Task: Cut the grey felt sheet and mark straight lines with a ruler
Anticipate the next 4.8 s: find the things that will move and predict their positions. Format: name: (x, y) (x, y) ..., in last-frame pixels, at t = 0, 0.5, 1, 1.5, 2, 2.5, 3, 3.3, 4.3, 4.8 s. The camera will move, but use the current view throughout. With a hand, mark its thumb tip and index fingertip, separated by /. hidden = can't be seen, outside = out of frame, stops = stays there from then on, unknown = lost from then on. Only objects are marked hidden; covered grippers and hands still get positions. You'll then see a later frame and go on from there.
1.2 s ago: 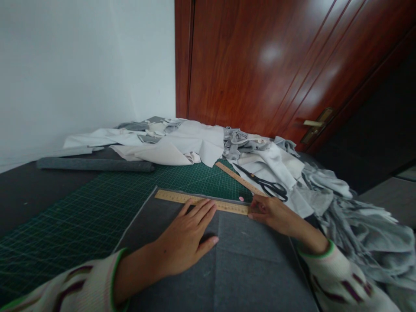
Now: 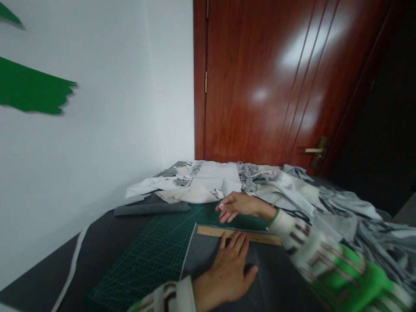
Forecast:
pink tailor's chalk: (222, 207) (204, 219) (204, 223) (204, 224) (212, 225) (228, 226) (234, 227) (241, 228) hidden hidden
left hand: (261, 269)/(250, 239) (258, 271)/(248, 239) (259, 269)/(248, 242) (258, 272)/(248, 246) (258, 272)/(249, 242) (258, 270)/(247, 239) (256, 269)/(245, 239) (255, 270)/(245, 239) (253, 267)/(246, 237) (252, 265)/(245, 236)
right hand: (217, 210)/(218, 214) (204, 222)/(206, 223) (204, 225)/(204, 226) (204, 225)/(204, 227) (212, 225)/(212, 227) (228, 228)/(228, 228) (233, 228)/(234, 229) (242, 227)/(241, 229) (273, 230)/(271, 233) (289, 233)/(287, 233)

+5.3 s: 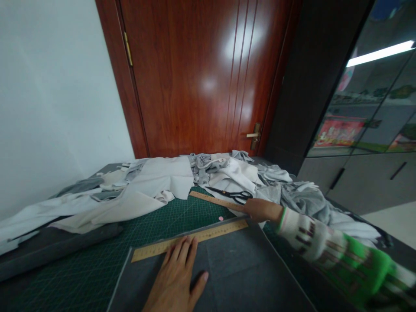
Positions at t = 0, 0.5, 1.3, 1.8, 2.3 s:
wooden ruler: (193, 238) (196, 251) (201, 261) (196, 260) (191, 259)
left hand: (205, 274)/(199, 242) (203, 274)/(207, 246) (209, 283)/(213, 254) unknown
right hand: (251, 216)/(247, 215) (258, 208)/(258, 212) (198, 216)/(201, 213) unknown

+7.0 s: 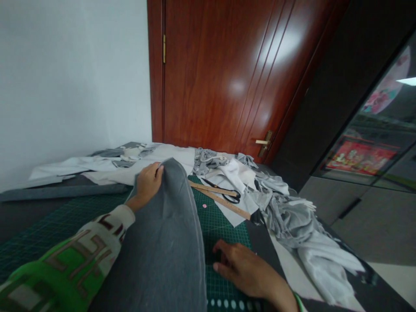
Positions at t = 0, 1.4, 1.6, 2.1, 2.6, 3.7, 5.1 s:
grey felt sheet: (162, 238) (158, 234) (160, 232) (163, 213) (157, 217) (160, 227) (153, 238)
pink tailor's chalk: (205, 205) hidden (208, 201) hidden hidden (214, 211) (214, 211)
left hand: (162, 168)/(162, 170) (148, 171)/(154, 171) (149, 173)/(154, 174) (178, 190)/(179, 178) (179, 217)/(186, 201) (169, 222)/(173, 201) (156, 219)/(158, 201)
right hand: (217, 266)/(213, 257) (195, 206)/(192, 195) (187, 208)/(183, 198) (205, 207)/(206, 199) (210, 214)/(207, 205) (235, 213)/(235, 208) unknown

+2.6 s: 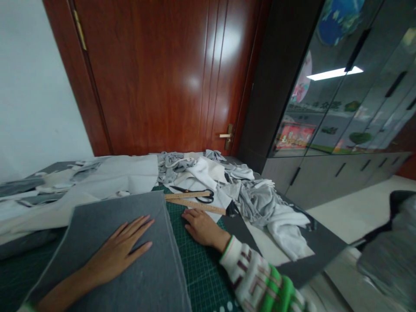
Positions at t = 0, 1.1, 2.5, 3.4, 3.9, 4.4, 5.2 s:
grey felt sheet: (117, 256) (123, 268) (113, 288) (113, 288) (113, 288) (113, 288) (114, 292)
wooden ruler: (197, 205) (196, 206) hidden hidden (168, 248) (163, 251) (167, 255)
left hand: (149, 243)/(156, 221) (134, 258)/(137, 228) (115, 260)/(116, 234) (148, 280)/(154, 240) (148, 256)/(150, 231) (148, 247)/(148, 227) (144, 255)/(144, 232)
right hand: (186, 226)/(181, 216) (212, 215)/(212, 209) unknown

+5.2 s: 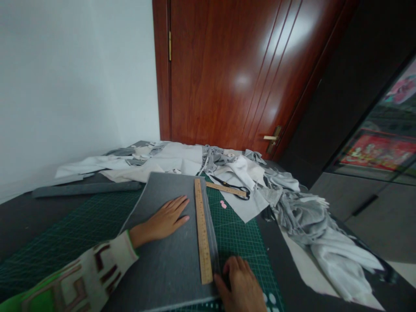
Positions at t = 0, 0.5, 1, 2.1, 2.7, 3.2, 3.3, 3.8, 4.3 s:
grey felt sheet: (168, 234) (150, 253) (149, 242) stops
wooden ruler: (202, 227) (202, 227) (193, 246) (193, 242) (193, 240) (194, 239) stops
left hand: (186, 219)/(188, 203) (167, 249)/(173, 229) (184, 249)/(191, 221) (197, 245)/(199, 220) (194, 278)/(201, 230) unknown

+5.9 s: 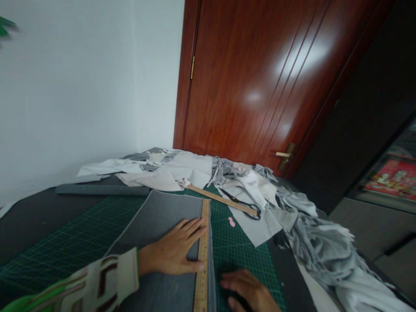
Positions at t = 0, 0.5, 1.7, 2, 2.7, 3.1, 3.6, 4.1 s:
wooden ruler: (222, 199) (220, 198) (220, 207) (239, 201) (251, 201) (253, 205) stops
pink tailor's chalk: (230, 219) (230, 219) (230, 219) (230, 219) (230, 219) (229, 218) (229, 218) (220, 209)
right hand: (235, 286)/(224, 277) (249, 207)/(247, 208) (236, 226)/(244, 232) (250, 216)/(254, 227) (259, 219)/(257, 218) (230, 220)/(230, 220) (228, 220)/(229, 221) (217, 207)/(219, 212)

